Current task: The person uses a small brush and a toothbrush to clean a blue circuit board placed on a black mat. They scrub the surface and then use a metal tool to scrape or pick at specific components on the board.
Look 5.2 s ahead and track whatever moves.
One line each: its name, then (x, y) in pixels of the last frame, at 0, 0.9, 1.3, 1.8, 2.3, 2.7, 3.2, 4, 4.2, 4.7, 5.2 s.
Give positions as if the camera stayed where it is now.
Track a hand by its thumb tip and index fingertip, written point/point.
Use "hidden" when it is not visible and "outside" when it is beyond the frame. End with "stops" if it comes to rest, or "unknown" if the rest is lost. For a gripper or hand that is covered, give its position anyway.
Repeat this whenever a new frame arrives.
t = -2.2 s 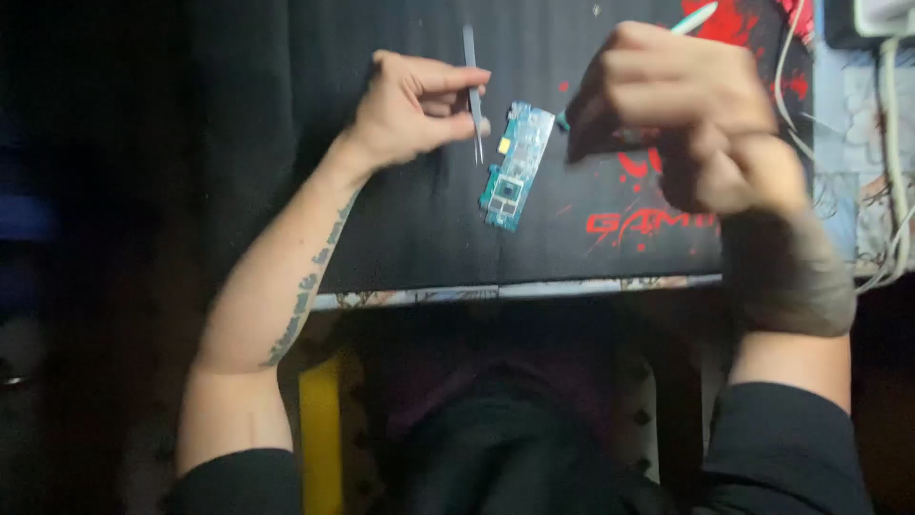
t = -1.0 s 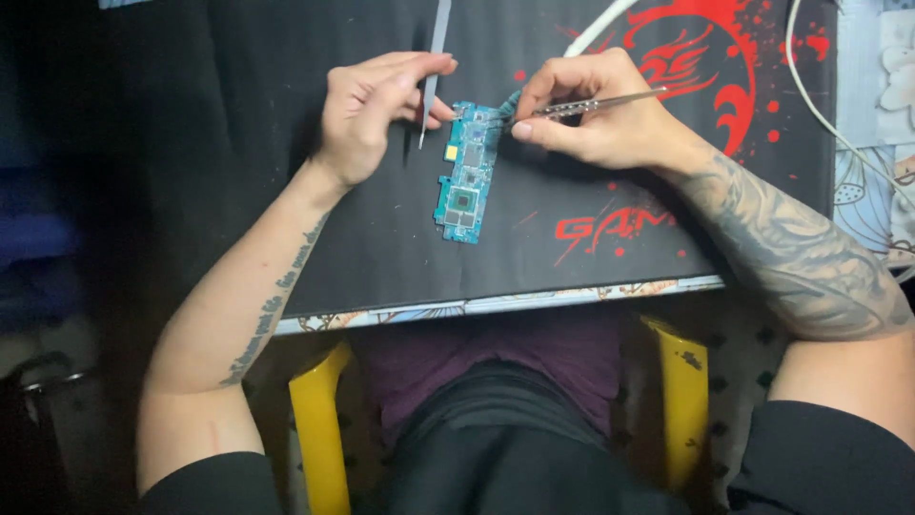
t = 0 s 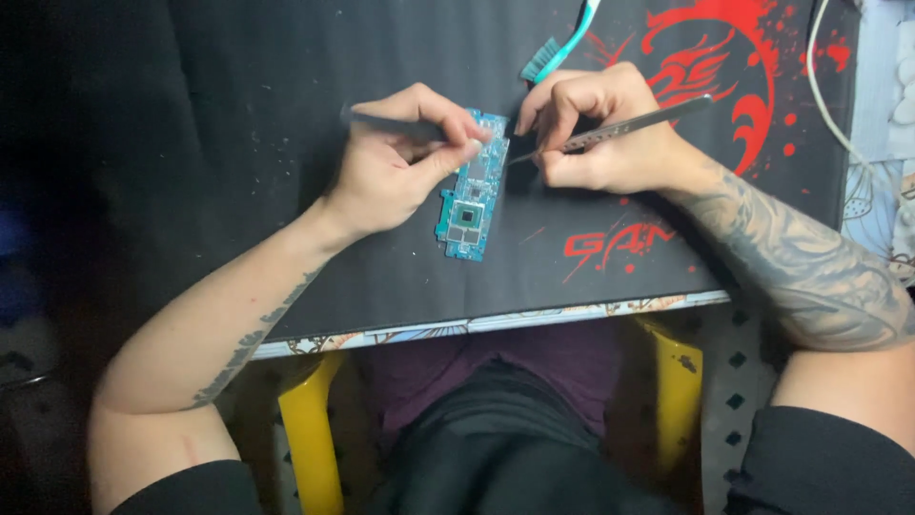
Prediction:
blue circuit board: (476, 186) (482, 185) (480, 187) (477, 193) (474, 201) (468, 207) (464, 212) (475, 205) (475, 202) (475, 202) (469, 207)
black tweezers: (412, 130) (427, 169) (433, 161) stops
silver perforated tweezers: (612, 130) (603, 139) (604, 139) (603, 137) (601, 138) (600, 146) (600, 141) (601, 139) stops
left hand: (475, 144)/(456, 143) (488, 168)/(487, 161) stops
right hand: (537, 159)/(563, 157) (531, 160)/(555, 161) (535, 156)/(560, 161) (530, 157)/(556, 161) (527, 160)/(546, 163) (526, 168)/(544, 171) (526, 160)/(545, 164) (526, 159)/(540, 164) (527, 160)/(542, 165) (530, 150)/(547, 157) (531, 153)/(546, 158)

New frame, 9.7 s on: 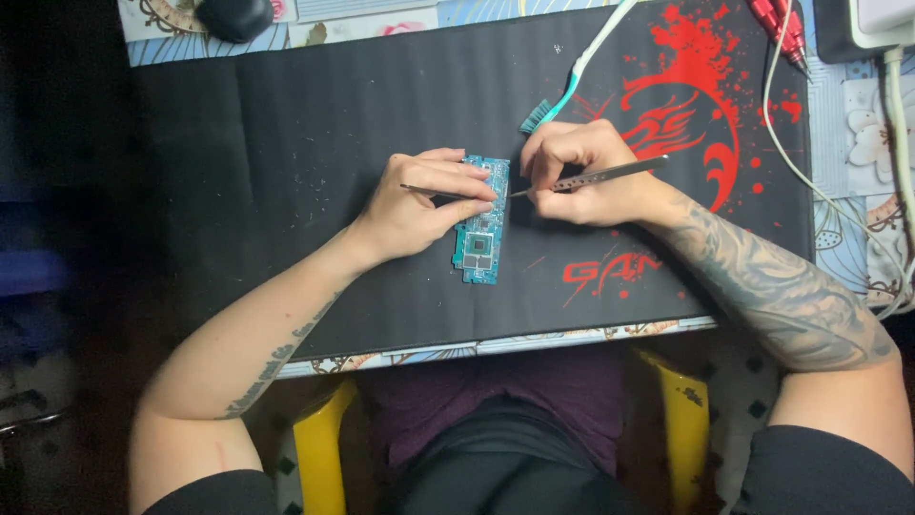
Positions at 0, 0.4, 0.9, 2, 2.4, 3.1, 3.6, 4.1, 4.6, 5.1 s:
teal and white toothbrush: (583, 61) (583, 61) (583, 61) (583, 61) (583, 61) (583, 61) (583, 61) (583, 61) (583, 61) (585, 143)
black tweezers: (446, 195) (447, 195) (424, 179) (447, 231) (447, 225) (447, 224) (448, 227) (408, 186) (410, 143) (424, 138)
silver perforated tweezers: (589, 177) (591, 173) (557, 189) (568, 224) (565, 224) (561, 225) (566, 235) (585, 174) (570, 119) (570, 119)
left hand: (487, 205)/(492, 194) (487, 205)/(493, 193) (482, 179)/(476, 178) (492, 256)/(475, 252) (489, 251)/(473, 246) (488, 252)/(474, 246) (488, 252)/(483, 248) (474, 205)/(463, 206) (430, 145)/(430, 180) (443, 169)/(466, 192)
right hand: (530, 193)/(545, 199) (531, 185)/(544, 192) (526, 179)/(511, 171) (511, 255)/(535, 254) (509, 250)/(535, 250) (506, 249)/(534, 251) (505, 249)/(529, 255) (538, 165)/(557, 160) (624, 77)/(639, 102) (566, 154)/(589, 158)

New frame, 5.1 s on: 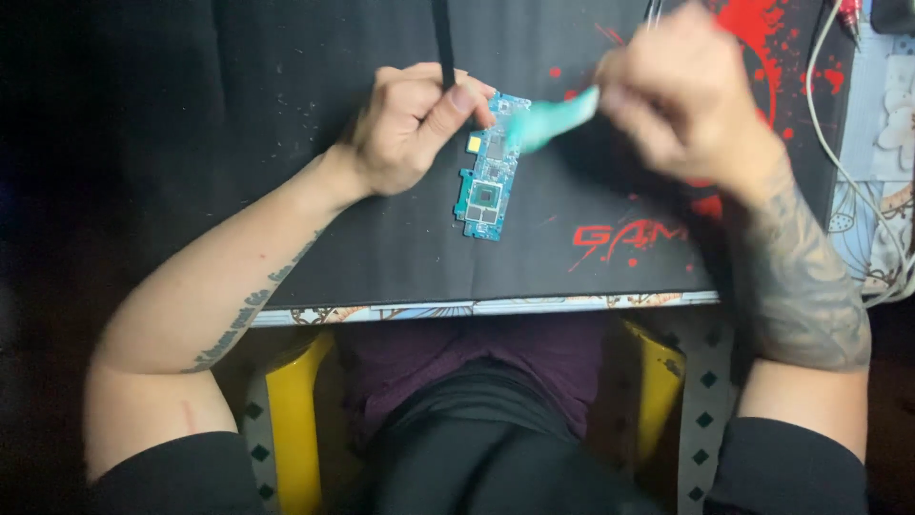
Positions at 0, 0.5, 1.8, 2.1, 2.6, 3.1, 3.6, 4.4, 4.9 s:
teal and white toothbrush: (622, 83) (589, 135) (628, 84) (588, 121) (616, 99) (635, 87) (610, 109) (633, 80) outside
black tweezers: (445, 51) (468, 61) (463, 60) (459, 61) (462, 56) (452, 46) stops
right hand: (604, 93)/(628, 101) (531, 169)/(581, 146) (557, 105)/(612, 100) (527, 144)/(580, 131) (548, 119)/(604, 110) (559, 112)/(616, 99) (551, 137)/(596, 112) (564, 102)/(607, 88) outside

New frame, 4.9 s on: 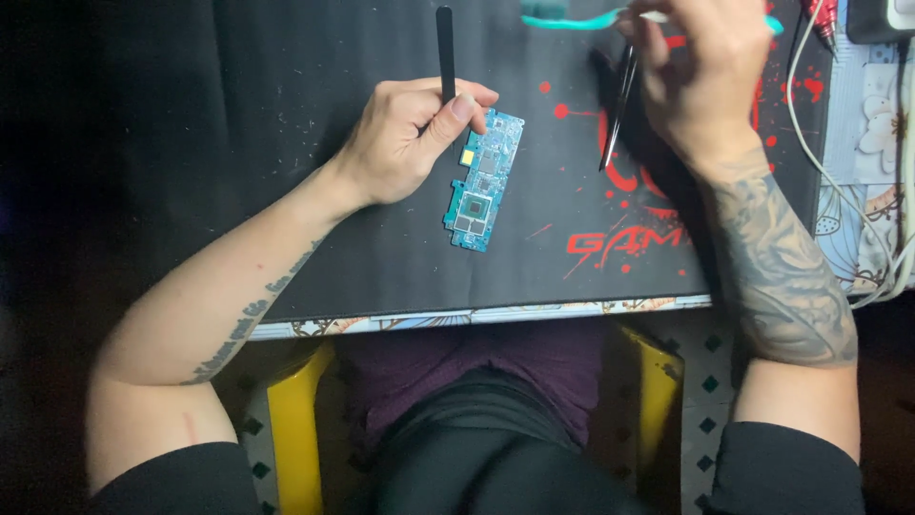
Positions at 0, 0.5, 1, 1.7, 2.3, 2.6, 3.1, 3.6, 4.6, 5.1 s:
black tweezers: (448, 74) (449, 73) (448, 74) (448, 74) (451, 78) (452, 80) (452, 82) (455, 87) stops
silver perforated tweezers: (622, 94) (616, 106) (600, 101) (645, 89) (633, 122) (585, 200) (550, 222) (544, 230) stops
right hand: (638, 18)/(638, 23) (641, 84)/(620, 94) (611, 82)/(634, 85) (618, 78)/(605, 81) (585, 101)/(582, 104) (537, 198)/(550, 196) (514, 214)/(537, 217) (509, 218)/(521, 219) (513, 222)/(538, 224) (513, 226)/(547, 230)

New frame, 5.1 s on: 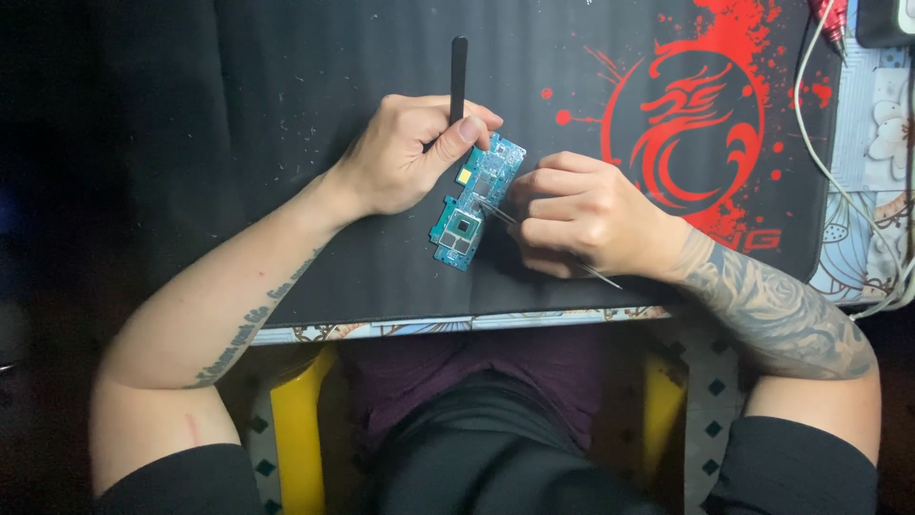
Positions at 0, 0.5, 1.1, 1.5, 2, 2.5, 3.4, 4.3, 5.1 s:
blue circuit board: (478, 202) (477, 204) (476, 203) (477, 182) (477, 175) stops
black tweezers: (456, 100) (453, 101) (483, 139) (427, 138) (448, 126) (458, 133) stops
silver perforated tweezers: (549, 243) (556, 247) (590, 246) (584, 233) (553, 210) (563, 224) stops
left hand: (475, 125)/(487, 151) (471, 125)/(483, 152) (505, 197)/(505, 123) (475, 145)/(409, 135) (473, 129)/(449, 128) (479, 148)/(461, 124) stops
right hand: (513, 235)/(547, 240) (517, 241)/(530, 234) (551, 248)/(553, 234) (536, 224)/(551, 222) (524, 209)/(519, 203) (523, 215)/(538, 216) stops

